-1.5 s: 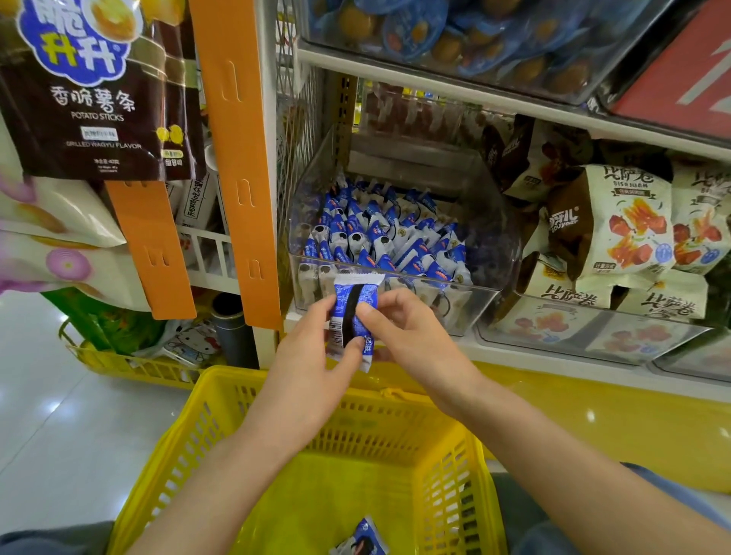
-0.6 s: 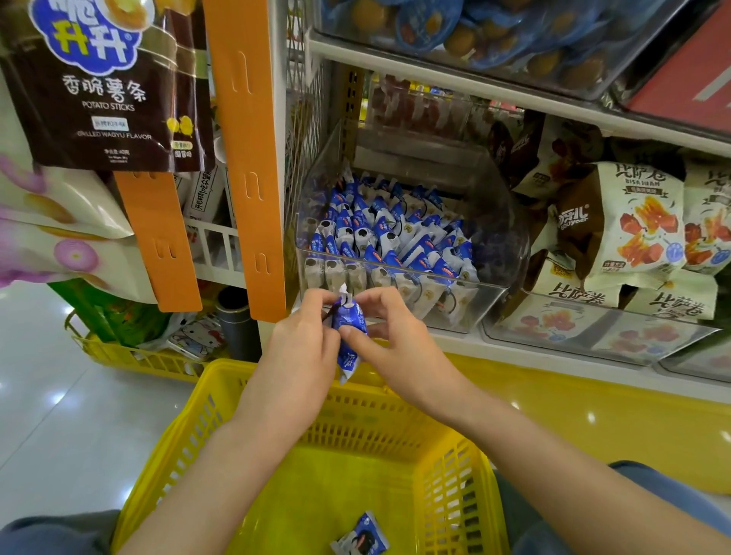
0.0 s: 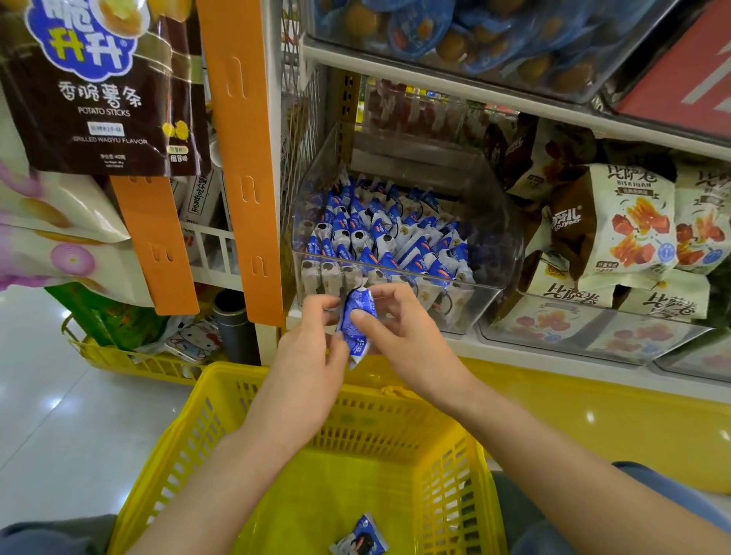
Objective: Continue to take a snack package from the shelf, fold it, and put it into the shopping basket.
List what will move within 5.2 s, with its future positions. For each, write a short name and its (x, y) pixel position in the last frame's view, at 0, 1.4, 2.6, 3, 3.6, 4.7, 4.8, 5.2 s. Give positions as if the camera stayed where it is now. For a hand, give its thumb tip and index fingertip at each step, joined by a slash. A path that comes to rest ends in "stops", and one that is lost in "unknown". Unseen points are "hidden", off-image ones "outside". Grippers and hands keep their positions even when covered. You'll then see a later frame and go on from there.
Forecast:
blue and white cookie packet: (356, 323) (363, 308) (338, 282) (328, 315) (368, 306) (413, 243) (414, 242) (407, 246)
blue and white cookie packet: hidden hidden (417, 222) (386, 253) (346, 320) (326, 300) stops
left hand: (345, 326)/(349, 296) (369, 307)/(367, 297) (335, 272)/(330, 263) (328, 297)/(322, 298) (382, 307)/(372, 285) (330, 274)/(330, 267) stops
right hand: (350, 309)/(358, 288) (387, 267)/(369, 279) (422, 212)/(426, 209) (395, 240)/(397, 240) (377, 274)/(374, 276) (413, 239)/(425, 241) (406, 241)/(421, 245) (395, 230)/(401, 243)

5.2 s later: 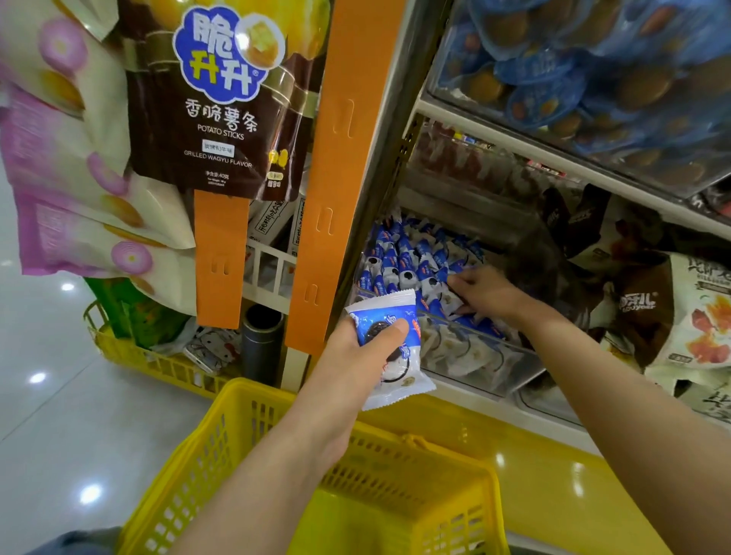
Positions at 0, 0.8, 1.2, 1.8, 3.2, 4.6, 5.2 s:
blue and white cookie packet: (389, 347) (410, 406) (404, 408) (406, 368) (393, 343) (416, 367) (407, 378)
left hand: (399, 316)/(389, 308) (401, 343)/(407, 365) (413, 352)/(413, 364) (385, 338)/(392, 341) (380, 325)/(398, 328) (402, 367)/(400, 329) (394, 356)/(392, 344)
right hand: (446, 276)/(446, 289) (419, 360)/(415, 368) (421, 364)/(420, 371) (409, 396)/(415, 349) (407, 378)/(405, 373) (396, 365)/(399, 356) (390, 379)/(398, 367)

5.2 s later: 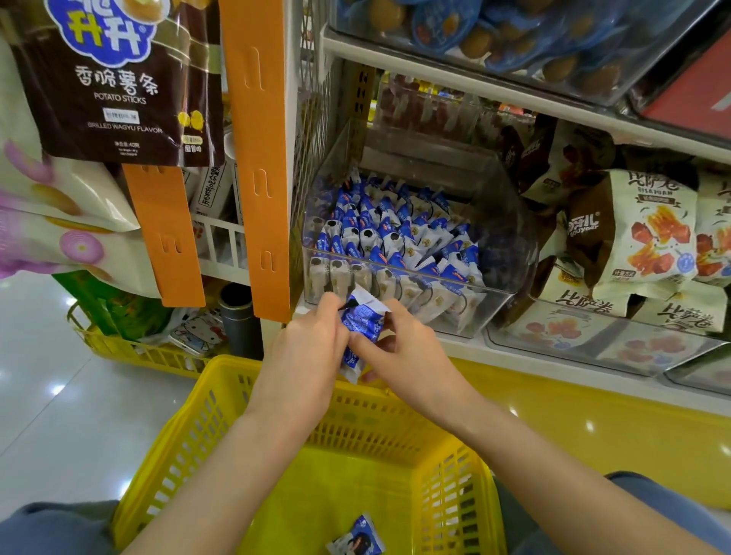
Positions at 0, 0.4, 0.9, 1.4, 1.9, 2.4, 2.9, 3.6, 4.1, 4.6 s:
blue and white cookie packet: (361, 327) (351, 309) (349, 312) (356, 300) (342, 275) (346, 280) (346, 280) (345, 282) (335, 282) (343, 235)
blue and white cookie packet: hidden hidden hidden hidden hidden hidden hidden (445, 254) (393, 214) (361, 288)
left hand: (345, 307)/(344, 297) (365, 282)/(375, 286) (351, 293)/(357, 296) (373, 288)/(378, 276) (354, 266)/(340, 244) (357, 272)/(340, 252) (358, 271)/(339, 255) (355, 274)/(340, 256) (332, 252)/(341, 265) (367, 273)/(357, 250)
right hand: (343, 330)/(353, 318) (346, 322)/(350, 279) (375, 302)/(371, 285) (374, 280)/(367, 286) (424, 255)/(425, 249) (434, 232)/(436, 234) (435, 254)/(449, 255) (433, 259)/(440, 256) (408, 193)/(405, 173) (385, 217)/(363, 236)

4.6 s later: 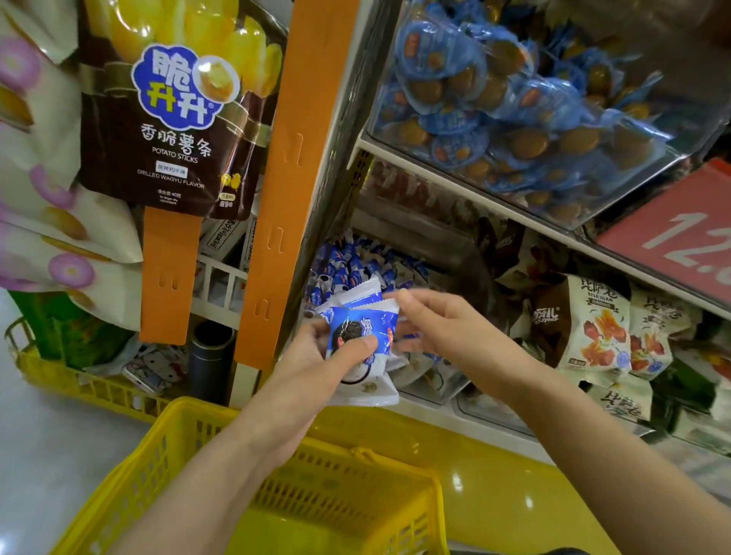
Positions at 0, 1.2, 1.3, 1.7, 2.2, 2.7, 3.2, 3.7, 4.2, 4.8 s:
blue and white cookie packet: (352, 301) (419, 307) (416, 307) (411, 301) hidden hidden hidden hidden hidden hidden
blue and white cookie packet: (363, 352) (342, 355) (343, 355) (343, 355) (346, 359) (348, 361) (349, 361) (350, 362) (361, 395) (355, 403)
left hand: (376, 342)/(360, 315) (353, 334)/(358, 331) (355, 334)/(359, 332) (354, 332)/(357, 328) (357, 336)/(359, 331) (358, 336)/(358, 333) (356, 336)/(356, 334) (354, 335)/(353, 341) (365, 365)/(367, 362) (357, 353)/(369, 361)
right hand: (391, 291)/(367, 303) (416, 319)/(426, 322) (412, 318)/(428, 323) (398, 297)/(414, 311) (425, 328)/(436, 338) (396, 321)/(408, 330) (417, 309)/(428, 329) (404, 291)/(401, 308) (367, 356)/(363, 361) (360, 366)/(361, 370)

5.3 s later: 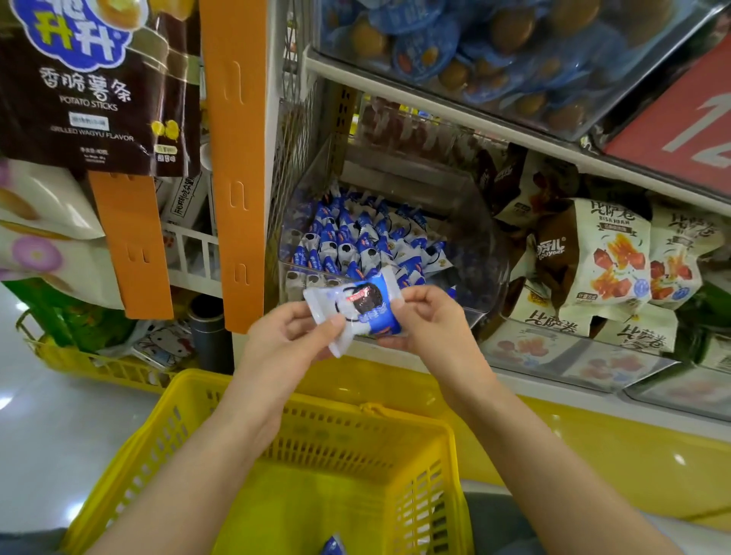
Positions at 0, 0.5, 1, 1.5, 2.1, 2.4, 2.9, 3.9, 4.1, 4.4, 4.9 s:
blue and white cookie packet: (358, 308) (346, 355) (348, 347) (322, 312) (339, 341) (336, 340) (341, 360) (351, 310) (352, 316) (352, 331) (337, 336)
left hand: (342, 316)/(337, 301) (336, 308)/(346, 318) (336, 309)/(339, 314) (311, 288)/(340, 297) (330, 301)/(342, 310) (324, 300)/(336, 300) (335, 305)/(353, 316) (349, 321)/(338, 282) (339, 316)/(342, 286) (338, 331)/(337, 299) (315, 305)/(328, 323)
right hand: (390, 299)/(387, 297) (339, 323)/(342, 321) (359, 305)/(362, 315) (338, 340)/(336, 338) (342, 316)/(340, 313) (350, 311)/(346, 314) (345, 318)/(341, 323) (351, 316)/(353, 305) (338, 325)/(349, 310) (333, 334)/(347, 324) (325, 336)/(332, 311)

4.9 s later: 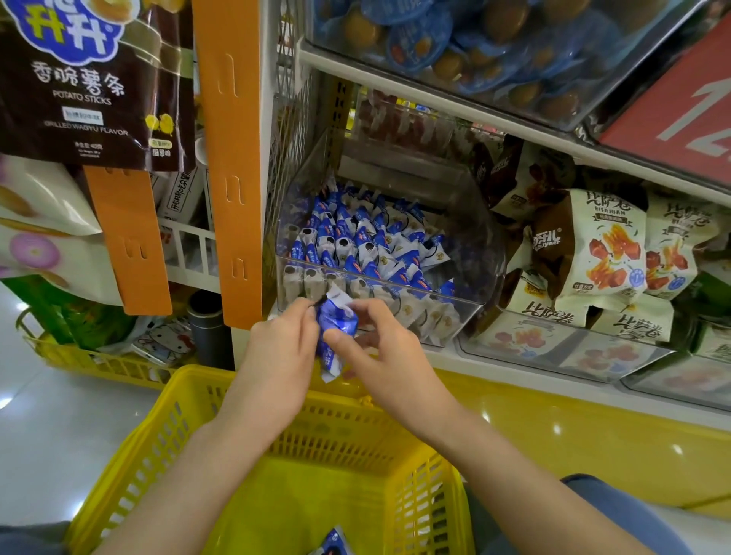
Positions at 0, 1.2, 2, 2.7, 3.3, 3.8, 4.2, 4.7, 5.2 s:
blue and white cookie packet: (335, 328) (441, 208) (428, 246) (424, 254) hidden hidden hidden hidden hidden
blue and white cookie packet: hidden hidden hidden hidden hidden (322, 198) (340, 178) (321, 308) (319, 344)
left hand: (313, 299)/(325, 316) (357, 247)/(359, 237) (346, 259)/(349, 262) (348, 275)/(343, 283) (331, 275)/(342, 267) (328, 294)/(337, 281) (331, 263)/(346, 257) (321, 266)/(335, 281) (314, 293)/(331, 299)
right hand: (323, 329)/(329, 304) (447, 203)/(455, 192) (417, 246)/(428, 242) (415, 259)/(427, 262) (355, 189)/(352, 190) (313, 198)/(316, 198) (359, 156)/(358, 159) (346, 288)/(343, 290) (326, 314)/(325, 319)

